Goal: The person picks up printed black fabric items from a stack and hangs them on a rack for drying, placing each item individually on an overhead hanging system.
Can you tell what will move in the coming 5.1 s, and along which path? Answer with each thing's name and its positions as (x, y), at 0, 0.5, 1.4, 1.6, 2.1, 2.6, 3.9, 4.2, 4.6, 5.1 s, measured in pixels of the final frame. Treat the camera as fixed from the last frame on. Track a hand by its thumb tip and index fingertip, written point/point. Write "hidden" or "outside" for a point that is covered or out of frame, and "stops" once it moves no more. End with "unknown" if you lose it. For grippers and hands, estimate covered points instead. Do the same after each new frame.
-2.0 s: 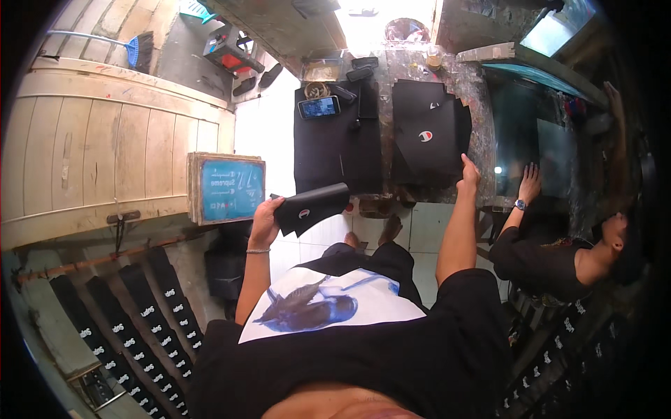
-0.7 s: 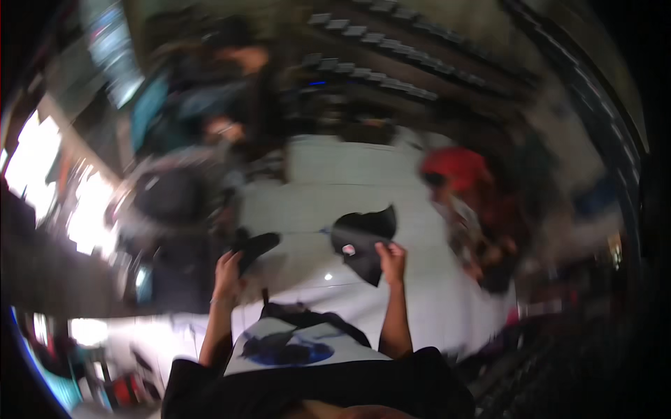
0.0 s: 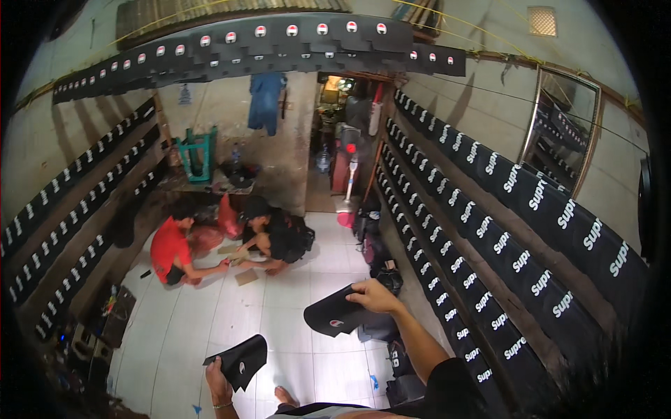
black fabric piece with red-white logo: (335, 315) (382, 209) (409, 42) (408, 41) (408, 41) (408, 41) hidden hidden hidden hidden
black fabric piece with red-white logo: (241, 361) (270, 275) (316, 245) (314, 239) (318, 247) (381, 136) hidden hidden hidden hidden
left hand: (217, 357)/(225, 358) (256, 272)/(260, 277) (302, 242)/(308, 243) (302, 235)/(309, 237) (294, 246)/(302, 248) (317, 241)/(322, 242) (307, 266)/(309, 265) (267, 307)/(270, 308) (268, 405)/(271, 402) (285, 390)/(287, 389)
right hand: (349, 298)/(351, 298) (390, 187)/(400, 187) (437, 29)/(433, 30) (433, 78)/(428, 81) (336, 228)/(329, 235) (397, 113)/(399, 112) (406, 100)/(408, 93) (309, 240)/(310, 244) (258, 270)/(260, 272) (150, 348)/(151, 349)

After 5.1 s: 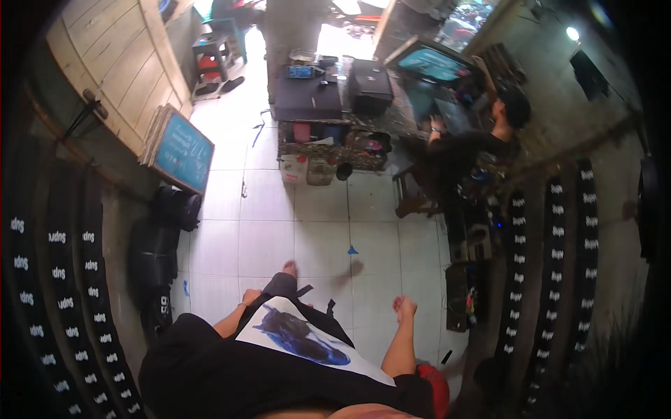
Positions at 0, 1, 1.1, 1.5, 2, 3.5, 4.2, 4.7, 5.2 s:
black fabric piece with red-white logo: hidden (370, 86) (370, 86) (374, 85) (378, 69) (288, 83) (303, 75) (299, 84) (302, 88)
left hand: (255, 291)/(253, 292) (264, 212)/(267, 217) (275, 223)/(275, 229) (308, 198)/(303, 202) (292, 137)/(294, 143) (270, 77)/(275, 78) (290, 74)/(294, 83) (282, 80)/(288, 84) (283, 84)/(288, 87)
right hand: (401, 296)/(399, 296) (383, 101)/(379, 102) (383, 101)/(378, 102) (386, 96)/(387, 100) (382, 73)/(381, 76) (318, 93)/(311, 96) (341, 92)/(337, 94) (398, 109)/(391, 105) (406, 111)/(395, 102)

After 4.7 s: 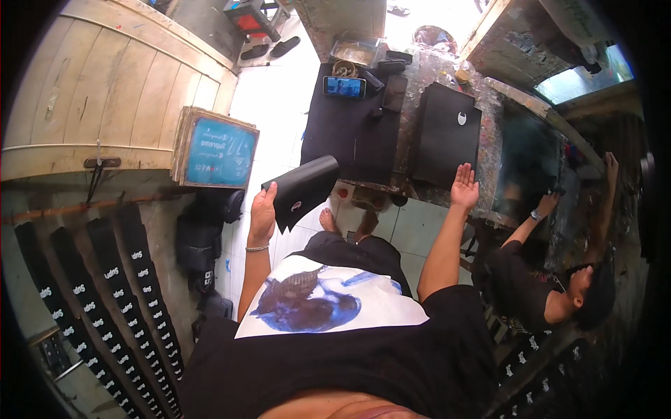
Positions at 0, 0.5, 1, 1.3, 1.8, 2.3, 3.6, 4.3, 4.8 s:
black fabric piece with red-white logo: (301, 192) (305, 198) (314, 198) (317, 195) (304, 182) (311, 157) (224, 371) (214, 397) (212, 396)
black fabric piece with red-white logo: hidden hidden hidden (442, 150) (442, 157) (409, 249) (167, 353) (139, 403) hidden
left hand: (274, 184)/(286, 184) (275, 194)/(286, 192) (285, 192)/(296, 193) (286, 186)/(297, 188) (273, 168)/(284, 168) (300, 147)/(302, 158) (243, 374)/(246, 370) (231, 401)/(228, 399) (225, 399)/(225, 396)
right hand: (477, 183)/(471, 169) (486, 192)/(479, 166) (482, 186)/(474, 172) (485, 185)/(475, 165) (456, 166)/(457, 163) (408, 276)/(413, 271) (170, 350)/(164, 344) (139, 395)/(134, 391) unknown

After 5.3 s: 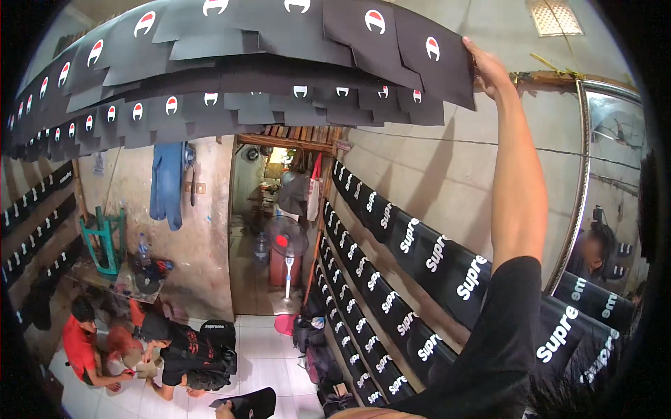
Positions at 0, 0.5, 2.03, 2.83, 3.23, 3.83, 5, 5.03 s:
black fabric piece with red-white logo: (250, 403) (236, 416) (462, 74) hidden hidden hidden hidden hidden
left hand: (229, 400)/(237, 401) (226, 407)/(236, 409) (265, 400)/(272, 396) outside/(250, 417) unknown
right hand: (466, 42)/(460, 52) (287, 389)/(301, 393) (483, 53)/(485, 62) unknown

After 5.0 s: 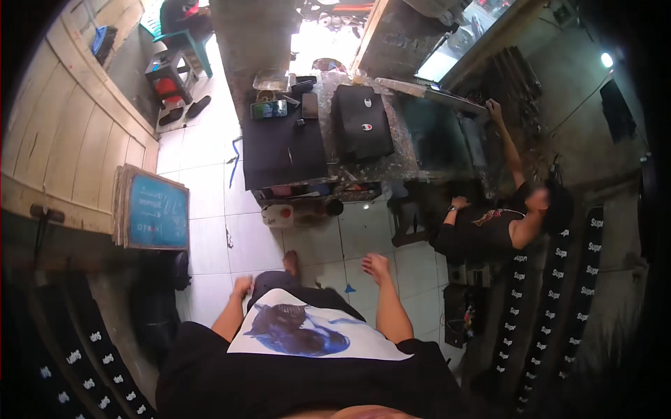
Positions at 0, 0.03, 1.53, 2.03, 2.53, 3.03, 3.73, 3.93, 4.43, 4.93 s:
black fabric piece with red-white logo: (366, 134) (366, 134) (403, 123) (343, 157) (391, 229) (400, 407) (515, 400) (563, 381) hidden hidden
left hand: (250, 276)/(252, 283) (248, 266)/(250, 271) (297, 163)/(300, 167) (314, 152)/(318, 155) (376, 188)/(373, 194) (415, 344)/(417, 346) (453, 305)/(450, 309) (467, 273)/(465, 278) (466, 292)/(462, 293) (473, 303)/(470, 303)
right hand: (370, 255)/(367, 255) (369, 250)/(367, 250) (404, 127)/(407, 134) (367, 163)/(371, 162) (408, 245)/(406, 250) (394, 404)/(389, 406) (499, 414)/(494, 418) (555, 395)/(550, 401) unknown

